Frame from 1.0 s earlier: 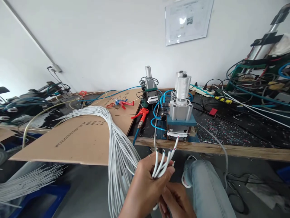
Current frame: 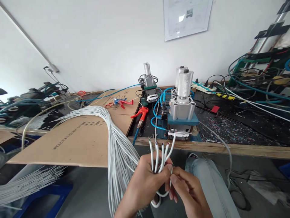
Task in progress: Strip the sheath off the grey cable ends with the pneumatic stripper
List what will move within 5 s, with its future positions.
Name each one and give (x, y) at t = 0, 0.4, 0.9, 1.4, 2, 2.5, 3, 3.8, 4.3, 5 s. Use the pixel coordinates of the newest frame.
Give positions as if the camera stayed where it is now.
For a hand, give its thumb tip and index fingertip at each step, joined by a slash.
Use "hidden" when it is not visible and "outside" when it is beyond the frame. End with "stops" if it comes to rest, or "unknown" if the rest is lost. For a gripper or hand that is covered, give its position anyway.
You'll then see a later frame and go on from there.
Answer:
bunch of grey cables: (158, 163) (158, 163) (163, 163) (165, 163) (159, 160) (160, 165) (163, 160) (159, 179) (157, 179) (153, 175)
single grey cable: (168, 191) (168, 191) (171, 188) (173, 191) (167, 185) (170, 185) (172, 185) (166, 204) hidden hidden
left hand: (174, 165)/(171, 169) (174, 167)/(171, 170) (171, 171)/(171, 173) (174, 170)/(172, 174) (174, 162)/(171, 171) (173, 159)/(170, 170) (173, 161)/(170, 171) (169, 172)/(165, 184) (170, 171)/(168, 178) (165, 166)/(164, 175)
right hand: (171, 174)/(167, 192) (171, 170)/(170, 191) (171, 172)/(178, 191) (175, 170)/(175, 190) (171, 170)/(166, 185) (171, 167)/(162, 171) (171, 166)/(175, 185) (170, 179)/(170, 200) (169, 178)/(168, 201) (166, 174)/(161, 191)

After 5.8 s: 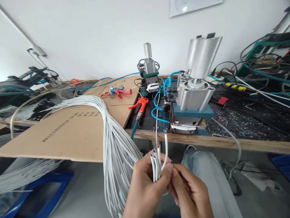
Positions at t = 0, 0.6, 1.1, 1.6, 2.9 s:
bunch of grey cables: (157, 168) (158, 165) (152, 153) stops
single grey cable: hidden hidden (180, 172) (186, 155) (189, 146)
left hand: (171, 161)/(170, 165) (176, 160)/(172, 169) (169, 144)/(166, 148) (168, 142)/(163, 145) (172, 143)/(166, 145)
right hand: (171, 168)/(163, 184) (170, 170)/(161, 179) (185, 169)/(177, 163) (192, 148)/(185, 143) (194, 139)/(188, 139)

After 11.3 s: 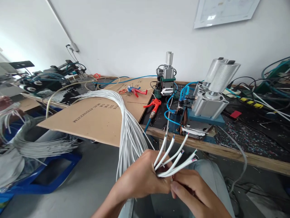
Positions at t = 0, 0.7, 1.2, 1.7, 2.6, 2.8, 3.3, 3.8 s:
bunch of grey cables: (167, 166) (162, 163) (166, 177) (161, 162) (161, 157) (161, 157) (162, 155) (172, 152)
single grey cable: hidden (171, 186) (170, 185) (170, 185) (171, 179) (171, 180) (176, 175) (186, 165)
left hand: (173, 186)/(171, 183) (169, 172)/(164, 169) (170, 194)/(168, 188) (171, 164)/(165, 168) (177, 157)/(172, 166) (177, 157)/(172, 166) (177, 155)/(171, 164) (185, 148)/(179, 147)
right hand: (175, 179)/(173, 201) (177, 176)/(167, 188) unknown

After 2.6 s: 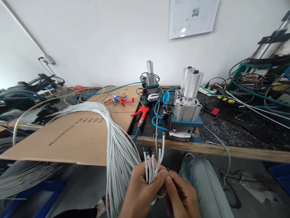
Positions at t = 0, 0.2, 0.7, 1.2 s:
bunch of grey cables: (151, 171) (151, 171) (152, 169) (161, 163)
single grey cable: (163, 194) (163, 196) (168, 189) (177, 174)
left hand: (167, 168)/(164, 179) (166, 168)/(164, 179) (166, 165)/(162, 177) (173, 157)/(168, 156)
right hand: (164, 175)/(161, 194) (165, 175)/(163, 196) (173, 178)/(166, 171) (184, 177)/(174, 169)

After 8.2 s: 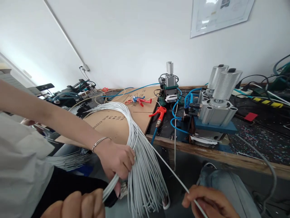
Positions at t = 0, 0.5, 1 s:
single grey cable: hidden (194, 181) (176, 166)

